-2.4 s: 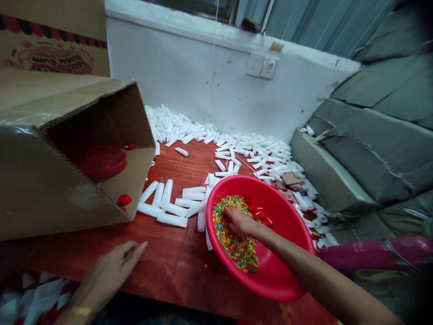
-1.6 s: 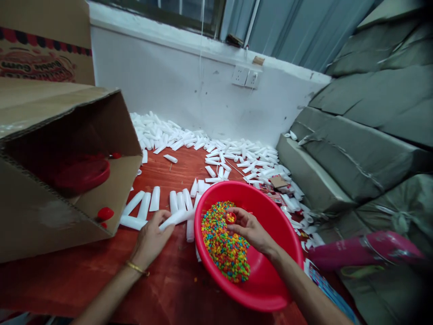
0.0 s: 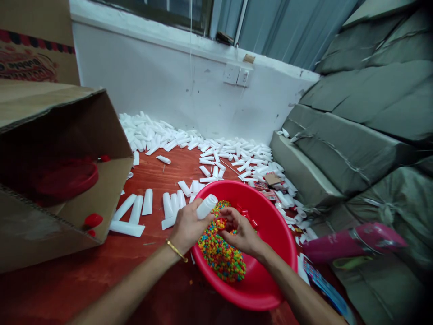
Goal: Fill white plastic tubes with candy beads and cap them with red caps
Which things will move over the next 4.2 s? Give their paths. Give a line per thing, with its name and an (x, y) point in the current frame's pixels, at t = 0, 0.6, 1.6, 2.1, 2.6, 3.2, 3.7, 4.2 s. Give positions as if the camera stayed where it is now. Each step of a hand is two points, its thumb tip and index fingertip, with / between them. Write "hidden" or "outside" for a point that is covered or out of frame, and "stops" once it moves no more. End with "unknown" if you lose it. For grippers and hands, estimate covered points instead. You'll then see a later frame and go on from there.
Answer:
white plastic tube: (206, 207) (188, 229) (207, 228) (215, 226) (216, 227) (218, 228) hidden hidden
red cap: (221, 223) (221, 222) (222, 225) (230, 225) (226, 222) (230, 224) hidden hidden
left hand: (212, 212)/(208, 211) (190, 235)/(185, 233) (210, 231)/(208, 232) (218, 231)/(218, 220) (220, 236)/(215, 224) (215, 236)/(216, 222) unknown
right hand: (220, 233)/(219, 215) (219, 231)/(218, 219) (225, 229)/(214, 217) (231, 212)/(218, 216) unknown

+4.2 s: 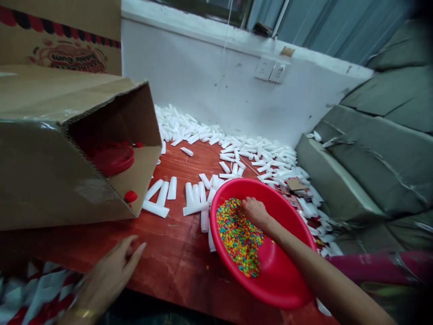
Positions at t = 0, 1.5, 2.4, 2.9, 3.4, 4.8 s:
white plastic tube: (156, 209) (151, 211) (167, 226) (217, 224) (242, 227) (240, 241)
red cap: hidden (233, 219) (255, 240) (259, 235) (259, 233) (252, 245)
left hand: (147, 236)/(142, 228) (156, 221)/(159, 213) (154, 233)/(174, 230) (215, 229)/(219, 220) (231, 228)/(241, 222) (239, 237)/(245, 236)
right hand: (246, 207)/(242, 207) (234, 228)/(228, 217) (252, 244)/(250, 233) (255, 239)/(254, 228) (259, 241)/(255, 225) (254, 231)/(257, 259)

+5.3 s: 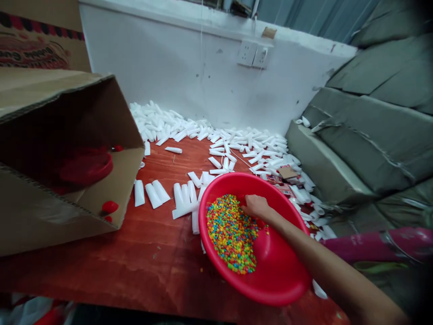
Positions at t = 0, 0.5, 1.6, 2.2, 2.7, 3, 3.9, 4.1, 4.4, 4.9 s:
white plastic tube: (185, 210) (185, 210) (220, 225) (217, 229) (221, 232) (226, 239) hidden hidden hidden hidden
white plastic tube: (178, 196) (178, 196) (178, 196) (178, 196) (178, 196) (178, 196) (178, 196) (178, 196) (176, 190) (192, 202)
red cap: hidden (223, 219) (239, 225) (236, 227) (237, 228) (239, 236) hidden hidden hidden hidden
red cap: hidden hidden hidden hidden hidden hidden (232, 224) (232, 228) (225, 229) (242, 220)
right hand: (243, 205)/(247, 202) (229, 227)/(225, 223) (240, 233)/(238, 219) (236, 225)/(236, 229) (234, 229)/(235, 233) (233, 220)/(242, 242) (239, 232)/(233, 231) (239, 230)/(234, 232) (226, 237)/(223, 230) (245, 228)/(242, 214)

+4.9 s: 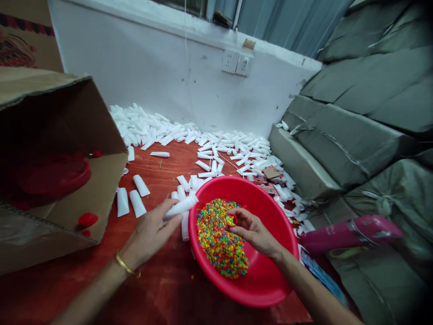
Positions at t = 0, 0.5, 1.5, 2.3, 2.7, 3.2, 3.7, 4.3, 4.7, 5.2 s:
white plastic tube: (180, 208) (213, 229) (219, 239) hidden hidden hidden hidden hidden hidden hidden
white plastic tube: (137, 203) (137, 203) (137, 203) (137, 203) (133, 201) (142, 218) (211, 230) (212, 236) (211, 247) hidden
red cap: (230, 221) (235, 225) (232, 237) hidden hidden hidden hidden hidden hidden hidden
red cap: hidden hidden hidden hidden (221, 215) (220, 224) (230, 224) (227, 232) (226, 238) hidden
left hand: (179, 214)/(180, 204) (211, 235)/(215, 220) (220, 248)/(221, 232) unknown
right hand: (232, 229)/(230, 216) (235, 230)/(229, 219) (231, 230)/(229, 241) (227, 215)/(226, 210) (227, 219)/(220, 218) (219, 234)/(217, 220) (228, 230)/(223, 220) (229, 224)/(222, 235) (222, 236)/(224, 247) (248, 219)/(250, 216)

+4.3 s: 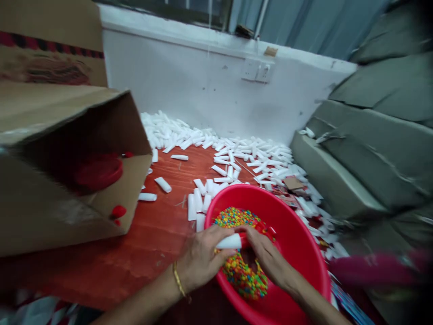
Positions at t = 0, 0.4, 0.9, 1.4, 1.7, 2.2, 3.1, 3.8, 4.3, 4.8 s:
white plastic tube: (229, 242) (228, 253) hidden hidden hidden hidden hidden hidden hidden hidden
white plastic tube: (147, 197) (147, 197) (147, 197) (147, 197) (142, 189) (166, 206) (221, 231) (230, 236) (234, 238) (237, 237)
red cap: hidden hidden (259, 228) (248, 229) (234, 235) (236, 218) (250, 233) (247, 234) (246, 238) (251, 235)
left hand: (232, 249)/(238, 233) (236, 261)/(237, 244) unknown
right hand: (246, 232)/(237, 243) (238, 244)/(239, 255) (265, 229)/(267, 227) (250, 237)/(246, 230) (240, 238)/(235, 236) (239, 222)/(234, 219) (245, 236)/(248, 230) (244, 241)/(244, 230) (247, 245)/(241, 232) (251, 235)/(244, 232)

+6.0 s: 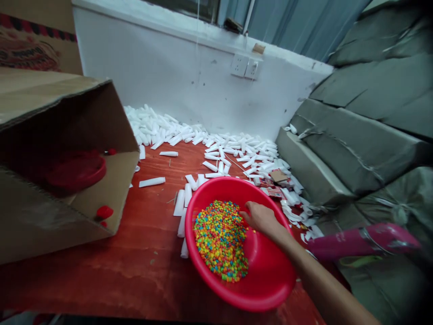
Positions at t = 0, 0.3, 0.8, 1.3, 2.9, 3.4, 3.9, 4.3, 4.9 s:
white plastic tube: (185, 248) (185, 248) (187, 248) (170, 231) (215, 239) hidden hidden hidden hidden
white plastic tube: (182, 224) (182, 224) (182, 224) (182, 224) (182, 224) (182, 224) (182, 224) (175, 218) (208, 218)
red cap: hidden (237, 211) (227, 220) (220, 225) (227, 237) hidden hidden hidden hidden
red cap: hidden hidden hidden hidden hidden hidden (217, 219) (215, 228) (231, 220)
right hand: (242, 211)/(246, 210) (238, 213)/(238, 211) (230, 225)/(223, 222) (215, 236)/(209, 226) (227, 229)/(233, 250) (249, 222)/(244, 221) (222, 221)/(217, 221) (216, 239)/(214, 226) (226, 227)/(228, 218)

